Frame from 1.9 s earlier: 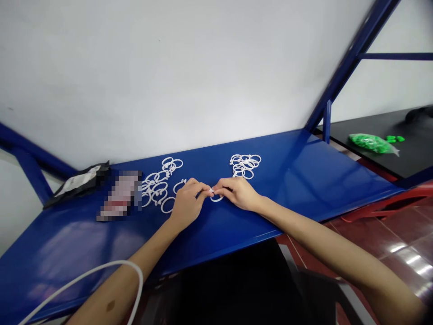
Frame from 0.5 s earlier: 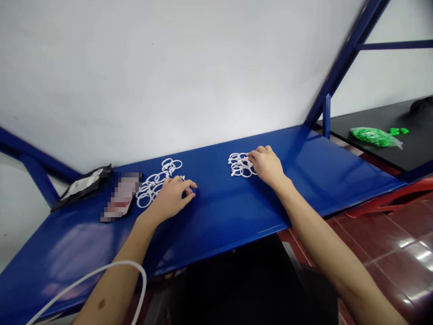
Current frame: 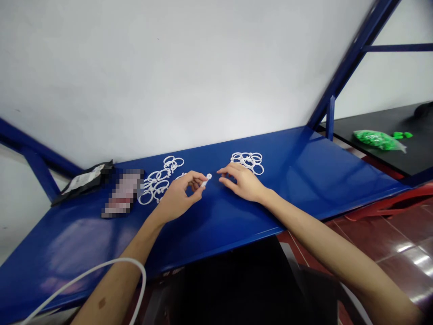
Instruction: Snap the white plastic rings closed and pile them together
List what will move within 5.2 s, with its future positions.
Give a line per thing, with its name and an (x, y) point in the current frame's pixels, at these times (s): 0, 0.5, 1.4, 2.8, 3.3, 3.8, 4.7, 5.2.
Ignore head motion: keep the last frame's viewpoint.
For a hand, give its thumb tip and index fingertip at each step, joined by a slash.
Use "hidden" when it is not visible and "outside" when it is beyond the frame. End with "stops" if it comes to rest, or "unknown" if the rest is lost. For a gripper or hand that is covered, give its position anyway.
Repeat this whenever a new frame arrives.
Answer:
white plastic ring: (205, 181) (212, 185) (215, 191) hidden hidden hidden hidden hidden
white plastic ring: (181, 183) (181, 183) (181, 183) (207, 185) (209, 190) (210, 190) (248, 164) hidden
white plastic ring: (168, 203) (168, 203) (168, 203) (168, 203) (168, 203) (168, 203) (192, 191) (205, 180)
left hand: (204, 187)/(206, 181) (209, 190)/(205, 185) (211, 188)/(214, 191) (208, 184)/(207, 184) (208, 185)/(211, 187) (208, 187)/(211, 192) (196, 193)/(200, 188) (203, 184)/(206, 180)
right hand: (221, 179)/(217, 175) (215, 182)/(216, 185) (215, 191)/(215, 194) (214, 186)/(212, 184) (213, 188)/(213, 190) (214, 189)/(215, 194) (250, 161)/(253, 165) (236, 161)/(235, 164)

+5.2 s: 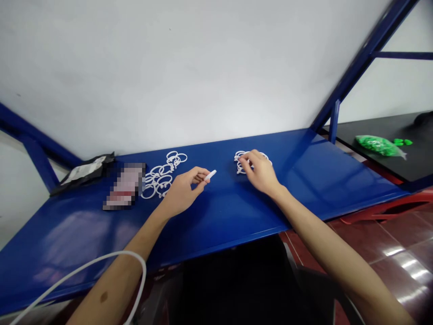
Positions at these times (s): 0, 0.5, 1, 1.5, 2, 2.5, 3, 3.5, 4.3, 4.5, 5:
white plastic ring: (210, 176) (217, 182) (220, 182) (222, 186) (219, 187) (238, 162) hidden hidden hidden hidden hidden
white plastic ring: hidden hidden hidden hidden hidden hidden hidden (202, 179) (220, 186) (219, 183) (216, 184)
left hand: (208, 180)/(211, 176) (209, 187)/(218, 191) (212, 182)/(212, 179) (214, 184)/(215, 184) (212, 188)/(215, 192) (193, 169)/(193, 165) (178, 170)/(177, 167) (206, 177)/(209, 175) (216, 185)/(217, 184) stops
right hand: (241, 159)/(239, 162) (220, 179)/(220, 183) (220, 178)/(221, 183) (220, 182)/(221, 183) (218, 190)/(221, 193) (232, 163)/(231, 165) (243, 155)/(242, 158) (219, 184)/(215, 177) (221, 182)/(218, 184) (221, 180)/(219, 180) (219, 186)/(219, 188)

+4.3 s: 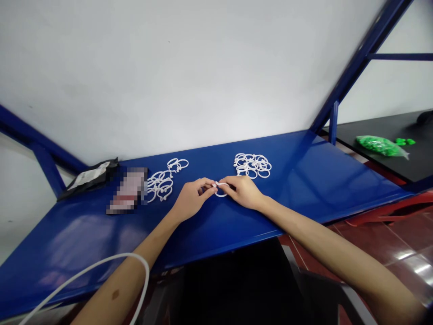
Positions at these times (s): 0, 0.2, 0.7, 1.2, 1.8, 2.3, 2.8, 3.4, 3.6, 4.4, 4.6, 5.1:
white plastic ring: (221, 190) (219, 186) (216, 187) (216, 184) (216, 188) (236, 162) hidden hidden hidden hidden hidden hidden
white plastic ring: (173, 164) (173, 164) (173, 164) (173, 164) (173, 164) (173, 164) (181, 172) (212, 183) (213, 187) (215, 186) (216, 188) (227, 172)
white plastic ring: (183, 163) (183, 163) (183, 163) (183, 163) (183, 163) (183, 163) (187, 166) (188, 166) (188, 166) (188, 166) (188, 166) (189, 170)
left hand: (216, 188)/(217, 187) (214, 186)/(215, 184) (213, 187)/(216, 185) (213, 185)/(216, 183) (213, 186)/(215, 190) (191, 173)/(187, 162) (185, 177)/(185, 177) (206, 185)/(211, 184) (211, 188)/(214, 186) (210, 187)/(214, 188) (211, 188)/(215, 190) (201, 175)/(202, 165)
right hand: (221, 185)/(218, 187) (220, 184)/(219, 183) (218, 189)/(219, 191) (219, 186)/(220, 189) (218, 188)/(220, 192) (234, 165)/(233, 166) (240, 164)/(240, 164) (218, 190)/(214, 178) (217, 190)/(215, 190) (218, 189)/(215, 192) (217, 191)/(216, 196) (225, 177)/(224, 178)

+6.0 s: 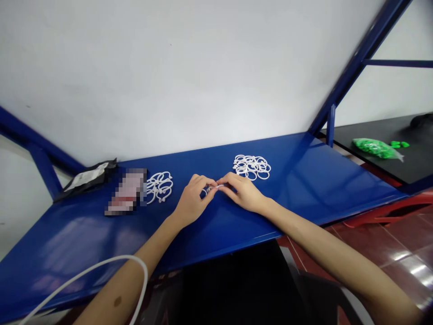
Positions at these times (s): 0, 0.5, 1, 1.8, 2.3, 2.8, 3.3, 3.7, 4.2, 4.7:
white plastic ring: (215, 186) (217, 187) (217, 188) (233, 166) hidden hidden hidden hidden hidden hidden
white plastic ring: hidden hidden hidden (202, 193) (212, 195) (217, 184) (217, 191) (245, 156) hidden hidden
left hand: (216, 188)/(216, 188) (213, 185)/(214, 186) (215, 188)/(216, 189) (198, 187)/(200, 190) (208, 188)/(211, 190) (212, 185)/(214, 183) (213, 190)/(216, 195) (229, 178)/(228, 166) (229, 177)/(230, 178) (179, 179)/(175, 178)
right hand: (220, 189)/(216, 186) (221, 186)/(218, 185) (221, 191)/(218, 191) (235, 168)/(233, 168) (216, 197)/(211, 197) (219, 185)/(220, 183) (222, 193)/(220, 195) (242, 157)/(241, 158) (239, 160)/(237, 160) (229, 183)/(225, 184)

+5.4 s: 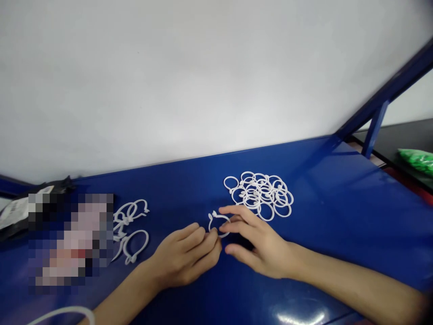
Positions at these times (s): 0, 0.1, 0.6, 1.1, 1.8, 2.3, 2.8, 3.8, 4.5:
white plastic ring: (219, 225) (220, 227) (220, 232) (221, 253) (274, 184) hidden hidden hidden hidden
white plastic ring: hidden hidden hidden hidden hidden (154, 215) (197, 239) (212, 236) hidden
white plastic ring: hidden hidden hidden hidden hidden hidden (125, 241) (125, 241) (143, 229)
left hand: (214, 251)/(222, 247) (212, 245)/(220, 244) (211, 233)/(216, 232) (216, 247)/(220, 261) (157, 214)/(159, 205) (159, 214)/(170, 209) (193, 246)/(191, 225) (195, 233)/(198, 224) (161, 213)/(165, 205)
right hand: (226, 247)/(220, 232) (230, 230)/(224, 221) (227, 237)/(227, 235) (227, 259)/(224, 260) (270, 183)/(266, 180) (252, 192)/(247, 187) (206, 244)/(196, 231) (214, 241)/(216, 231) (244, 202)/(239, 198)

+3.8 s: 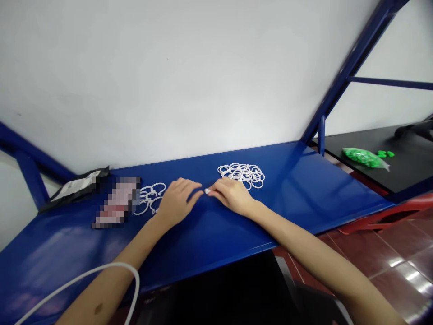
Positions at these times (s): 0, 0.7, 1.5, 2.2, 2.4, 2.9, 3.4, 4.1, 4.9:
white plastic ring: (158, 189) (168, 183) (204, 194) (208, 204) (212, 189) hidden hidden hidden hidden
white plastic ring: (156, 205) (156, 205) (156, 205) (156, 205) (165, 202) (184, 196) (202, 200) (206, 200) (206, 197)
left hand: (198, 191)/(200, 188) (176, 180)/(178, 179) (201, 194)/(202, 195) (204, 201)/(205, 208) (195, 193)/(193, 192) (185, 200)/(191, 195) (200, 201)/(200, 196) (203, 198)/(203, 204) (199, 196)/(198, 195)
right hand: (210, 192)/(211, 191) (229, 173)/(226, 172) (208, 194)/(207, 195) (207, 202)/(208, 204) (213, 190)/(213, 190) (233, 174)/(232, 172) (209, 205)/(202, 191) (207, 197)/(207, 197) (208, 197)/(208, 197)

